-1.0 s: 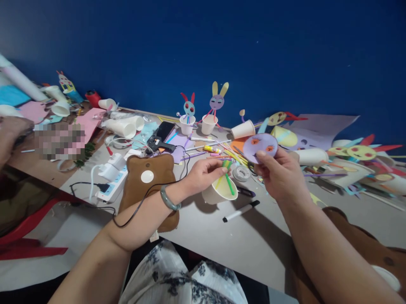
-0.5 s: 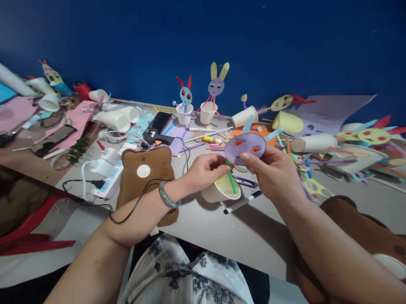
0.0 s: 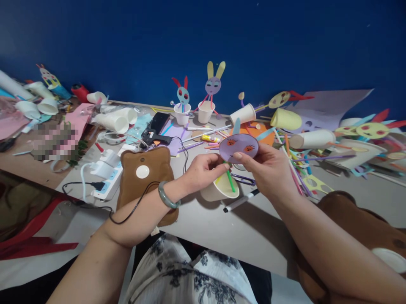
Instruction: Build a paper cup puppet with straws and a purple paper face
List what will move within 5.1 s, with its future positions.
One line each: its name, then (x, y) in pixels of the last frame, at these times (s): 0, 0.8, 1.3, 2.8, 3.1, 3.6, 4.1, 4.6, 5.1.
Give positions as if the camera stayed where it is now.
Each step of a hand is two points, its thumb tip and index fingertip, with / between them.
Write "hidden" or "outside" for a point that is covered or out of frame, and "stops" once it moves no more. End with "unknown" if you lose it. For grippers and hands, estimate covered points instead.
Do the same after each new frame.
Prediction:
purple paper face with blue ears: (239, 148) (237, 148) (234, 147) (217, 131) (218, 129) (211, 136) (217, 142) (207, 135) (207, 134)
paper cup with green and yellow straws: (220, 187) (220, 187) (221, 186) (217, 170) (220, 167) (219, 169) (221, 170) (214, 165) (211, 167)
left hand: (233, 166)/(223, 171) (231, 166)/(222, 171) (231, 166)/(222, 171) (221, 144)/(210, 157) (224, 148)/(215, 156) (224, 145)/(219, 146) (228, 153)/(221, 150) (220, 143)/(214, 149) (218, 142)/(214, 147)
right hand: (233, 152)/(234, 148) (227, 157)/(232, 150) (224, 157)/(232, 145) (211, 180)/(216, 154) (213, 174)/(218, 153) (214, 176)/(216, 158) (215, 175)/(218, 162) (215, 174)/(216, 154) (225, 166)/(225, 168)

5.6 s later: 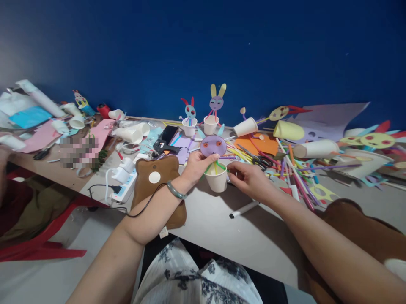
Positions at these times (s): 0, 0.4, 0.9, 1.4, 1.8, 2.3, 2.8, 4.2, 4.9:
purple paper face with blue ears: (213, 146) (214, 145) (216, 145) (215, 145) (215, 146) (216, 147) (235, 132) (234, 131) (238, 129)
paper cup with green and yellow straws: (216, 177) (218, 174) (217, 174) (216, 175) (214, 176) (214, 176) (225, 161) stops
left hand: (222, 154)/(217, 158) (223, 156)/(220, 156) (223, 156)/(219, 153) (224, 157)/(219, 154) (223, 155)/(218, 156) (223, 155)/(219, 156) (213, 146)/(211, 147) (212, 159)/(219, 160) (215, 157)/(214, 153)
right hand: (229, 174)/(227, 175) (230, 171)/(230, 173) (228, 172)/(229, 174) (227, 173)/(228, 175) (227, 174)/(226, 175) (226, 173)/(226, 175) (236, 163)/(238, 163) stops

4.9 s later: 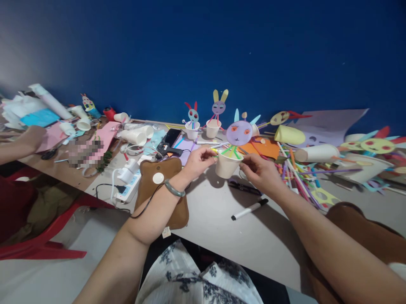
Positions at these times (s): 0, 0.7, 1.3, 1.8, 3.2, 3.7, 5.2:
purple paper face with blue ears: (240, 133) (242, 134) (239, 135) (238, 136) (232, 139) (232, 138) (230, 135)
left hand: (218, 159)/(216, 156) (217, 159)/(215, 154) (220, 159)/(216, 154) (219, 151)/(219, 149) (234, 166)/(227, 152) (234, 169)/(223, 153) (233, 166)/(227, 149)

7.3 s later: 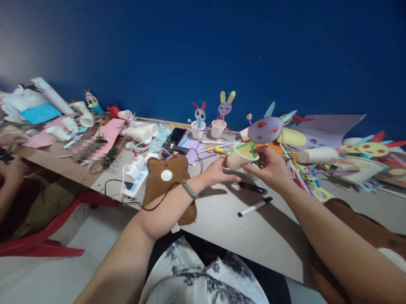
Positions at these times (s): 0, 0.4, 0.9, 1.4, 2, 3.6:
purple paper face with blue ears: (255, 130) (259, 126) (245, 129) (243, 127) (205, 116) (202, 118)
paper cup with green and yellow straws: (240, 157) (241, 152) (233, 153) (229, 151) (200, 138) (195, 136)
left hand: (244, 179)/(238, 156) (234, 178)/(235, 167) (228, 186)/(228, 188) (220, 187)/(220, 188) (223, 186)/(222, 187) (224, 183)/(221, 184)

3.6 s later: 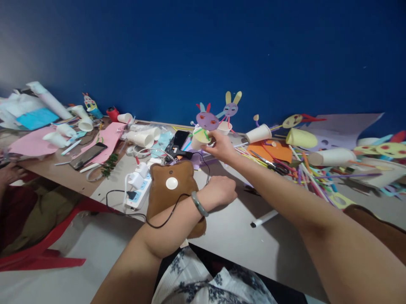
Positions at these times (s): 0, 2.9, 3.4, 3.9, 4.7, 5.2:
purple paper face with blue ears: (207, 121) (267, 149) (239, 132) (229, 128) (211, 125) (211, 125)
paper cup with green and yellow straws: (200, 140) (245, 164) (233, 157) (229, 154) (221, 150) (221, 150)
cup puppet with purple face and yellow ears: (228, 117) (209, 111) (214, 104) stops
cup puppet with yellow face and red ears: (272, 129) (272, 129) (272, 129) (270, 131) (235, 117) (233, 117)
left hand: (233, 190)/(229, 191) (250, 173)/(238, 153) (242, 166)/(230, 150) (238, 163)/(227, 150) (232, 157)/(217, 148) (232, 158)/(217, 149)
right hand: (202, 147)/(206, 140) (212, 125)/(217, 124) unknown

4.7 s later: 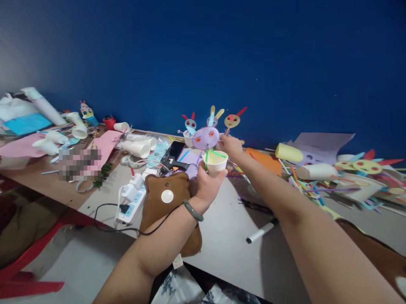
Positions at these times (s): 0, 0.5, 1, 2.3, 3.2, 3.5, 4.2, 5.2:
purple paper face with blue ears: (206, 139) (206, 138) (206, 138) (206, 138) (207, 134) (201, 139) (221, 141) (206, 138)
paper cup with green and yellow straws: (216, 163) (215, 163) (215, 163) (215, 163) (226, 170) (216, 164) (234, 172) (216, 166)
left hand: (227, 170)/(212, 161) (227, 171)/(212, 162) (227, 170)/(211, 162) (227, 170)/(212, 161) (233, 175)/(227, 164) (228, 169)/(218, 160) (245, 185)/(235, 170) (227, 173)/(214, 163)
right hand: (221, 141)/(220, 141) (220, 142)/(221, 140) (231, 120)/(234, 111) unknown

